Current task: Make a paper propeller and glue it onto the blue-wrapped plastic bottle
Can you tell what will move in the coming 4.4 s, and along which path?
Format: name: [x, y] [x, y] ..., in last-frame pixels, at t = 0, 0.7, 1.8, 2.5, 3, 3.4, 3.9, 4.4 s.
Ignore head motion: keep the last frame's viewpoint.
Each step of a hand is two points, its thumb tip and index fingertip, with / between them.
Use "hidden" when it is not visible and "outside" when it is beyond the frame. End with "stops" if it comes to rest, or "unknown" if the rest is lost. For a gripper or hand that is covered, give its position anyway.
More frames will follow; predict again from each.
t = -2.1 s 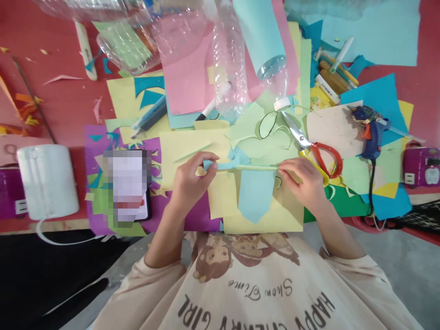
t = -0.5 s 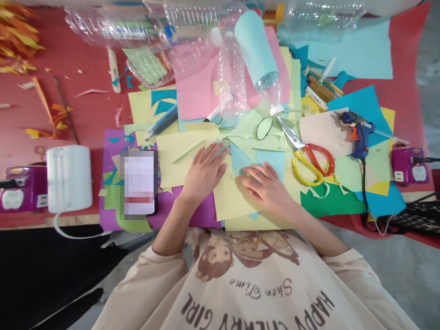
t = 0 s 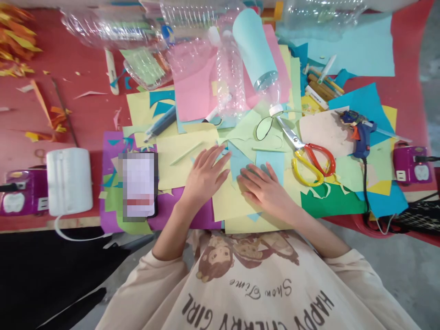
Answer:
dark blue hot glue gun: [362, 135] [362, 135] [362, 135] [362, 135] [362, 135] [362, 135] [361, 130] [375, 124]
blue paper blade with green stick: [273, 163] [273, 163] [273, 163] [269, 164] [261, 149] stops
light blue rounded paper blade: [240, 166] [238, 182] [241, 170] [232, 176] [247, 181] [265, 195] stops
thin rolled green paper stick: [187, 152] [187, 152] [187, 152] [187, 152] [187, 152] [187, 152] [194, 154] [201, 154]
curved light blue paper scrap: [225, 148] [209, 154] stops
left hand: [228, 169]/[232, 154] [224, 169]/[230, 156] [230, 175]/[223, 185] [224, 172]/[221, 177] [242, 176]/[237, 179] [201, 160]/[205, 156] [197, 156]/[198, 154] [203, 156]/[202, 154]
right hand: [245, 191]/[237, 181] [243, 217]/[236, 206] [281, 165]/[273, 162] [267, 143]/[265, 148] [264, 167]/[260, 157] [287, 161]/[283, 151] [355, 144]/[362, 141] [366, 141]/[367, 138]

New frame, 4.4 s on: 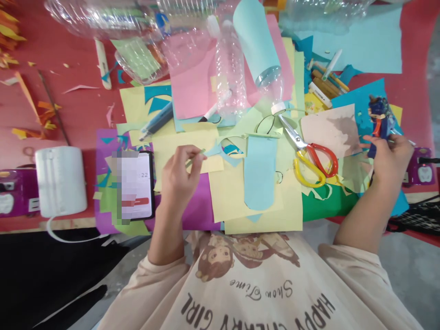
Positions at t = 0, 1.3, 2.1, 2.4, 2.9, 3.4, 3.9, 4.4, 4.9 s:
dark blue hot glue gun: [379, 124] [289, 174] [281, 172] [282, 173] [285, 173] [289, 173] [293, 172] [296, 173] [299, 174]
thin rolled green paper stick: [199, 154] [223, 165] stops
left hand: [202, 156]/[201, 154] [259, 206]/[264, 187] stops
right hand: [369, 141]/[371, 139] [277, 184]/[278, 182] [272, 181]/[269, 173] [273, 182]/[271, 175] [275, 181]/[273, 174] [278, 181]/[276, 175] [283, 180]/[281, 170] [286, 180]/[283, 173] [289, 181]/[288, 174]

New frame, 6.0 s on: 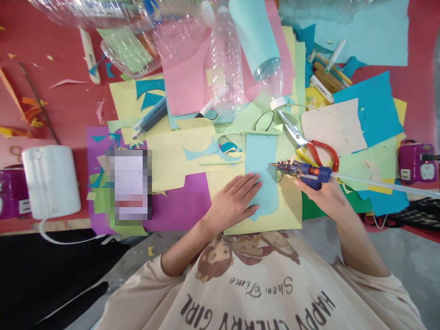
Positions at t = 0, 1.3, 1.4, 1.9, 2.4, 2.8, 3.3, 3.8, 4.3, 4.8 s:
dark blue hot glue gun: [307, 172] [318, 171] [340, 161] [371, 143] [364, 145] stops
thin rolled green paper stick: [220, 164] [220, 164] [220, 164] [220, 164] [220, 158] [227, 162] [248, 174] [243, 165] stops
left hand: [258, 204]/[261, 184] [258, 204]/[261, 184] [255, 203]/[258, 184] [223, 180]/[228, 166] [207, 163]/[209, 161] [216, 164]/[217, 164] [238, 174]/[239, 176] [229, 166]/[230, 167] [229, 165]/[230, 166] [228, 167]/[231, 169]
right hand: [294, 179]/[293, 169] [305, 178]/[312, 186] [321, 169]/[322, 173] [353, 151]/[360, 157] [360, 152]/[363, 166] [255, 208]/[243, 200] [271, 176]/[266, 173] [265, 165]/[262, 168] [267, 163]/[263, 166] [269, 166]/[263, 169]

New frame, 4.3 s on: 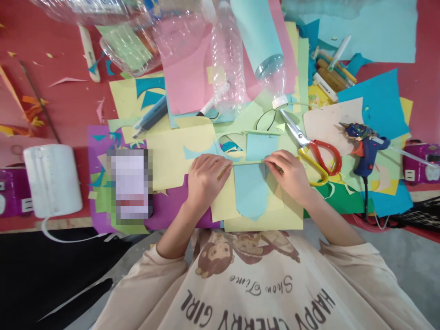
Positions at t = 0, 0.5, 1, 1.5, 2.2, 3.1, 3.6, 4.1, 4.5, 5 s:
light blue rounded paper blade: [251, 192] [251, 192] [251, 192] [251, 192] [252, 184] [252, 170] [250, 171] [251, 167] [255, 166] [252, 165]
thin rolled green paper stick: [245, 162] [245, 165] [245, 165] [245, 165] [247, 158] [251, 146] [250, 145] [252, 141] [252, 141] [249, 138]
left hand: [230, 164]/[231, 165] [229, 167]/[232, 169] [229, 168]/[232, 172] [230, 168]/[231, 171] [229, 160]/[232, 160] [254, 153]/[251, 143] [252, 150]/[251, 145] [248, 145]/[248, 140] [248, 146]/[247, 140] [244, 143]/[238, 140]
right hand: [268, 163]/[264, 165] [270, 166]/[264, 169] [272, 166]/[263, 169] [272, 165]/[263, 169] [277, 149]/[268, 149] [254, 149]/[255, 148] [255, 149]/[256, 147] [257, 147]/[259, 143] [259, 144]/[261, 141] [262, 140]/[265, 138]

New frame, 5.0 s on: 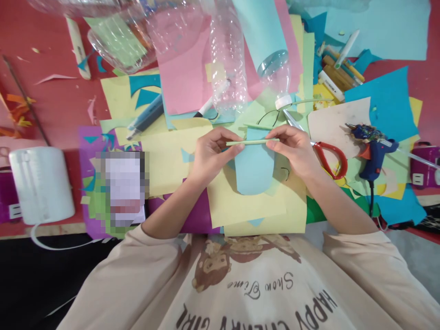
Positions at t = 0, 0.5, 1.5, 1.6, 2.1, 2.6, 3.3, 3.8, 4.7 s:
light blue rounded paper blade: [254, 170] [254, 169] [190, 173] [191, 166] stops
thin rolled green paper stick: [251, 142] [250, 143] [183, 141] [191, 147] stops
blue-wrapped plastic bottle: [261, 35] [261, 35] [261, 35] [261, 35] [282, 19] [273, 81] [273, 88] [266, 49] [268, 46]
green paper propeller with black outline: [270, 117] [270, 117] [270, 117] [270, 117] [309, 86] [280, 159] [274, 164] [273, 131] [271, 128]
clear plastic bottle with white cap: [228, 57] [228, 57] [228, 57] [228, 57] [228, 57] [228, 57] [228, 57] [229, 54] [202, 45]
left hand: [246, 146]/[239, 143] [244, 146]/[239, 143] [180, 139]/[168, 138] [183, 144]/[172, 136] [214, 160]/[221, 150] [238, 173]/[245, 156] [248, 169]/[258, 149] [238, 139]/[246, 117] [227, 131]/[236, 117]
right hand: [265, 144]/[268, 141] [264, 143]/[267, 141] [292, 114]/[292, 106] [282, 116]/[287, 97] [322, 79]/[324, 84] [301, 156]/[301, 157] [287, 165]/[285, 168] [287, 132]/[283, 125] [276, 173]/[277, 172]

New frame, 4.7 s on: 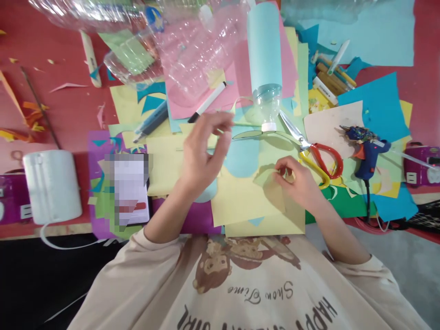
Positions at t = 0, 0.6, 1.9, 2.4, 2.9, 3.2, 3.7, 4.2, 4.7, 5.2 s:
folded light green paper oval: [268, 176] [251, 146] [253, 150] [251, 150] [251, 152] [252, 146] [250, 142] [255, 146] stops
left hand: [227, 132]/[236, 119] [252, 131]/[250, 133] [251, 142]/[249, 140] [251, 142]/[247, 137] [256, 147]/[249, 143] [256, 144]/[245, 145] [252, 140]/[240, 146] [252, 138]/[245, 147] [253, 141]/[241, 156] [255, 146]/[237, 159]
right hand: [275, 172]/[276, 171] [249, 151]/[255, 152] [260, 142]/[257, 141] [257, 155]/[253, 138] [256, 154]/[255, 145] [249, 153]/[260, 155] [249, 156]/[259, 157] [252, 149]/[263, 152] stops

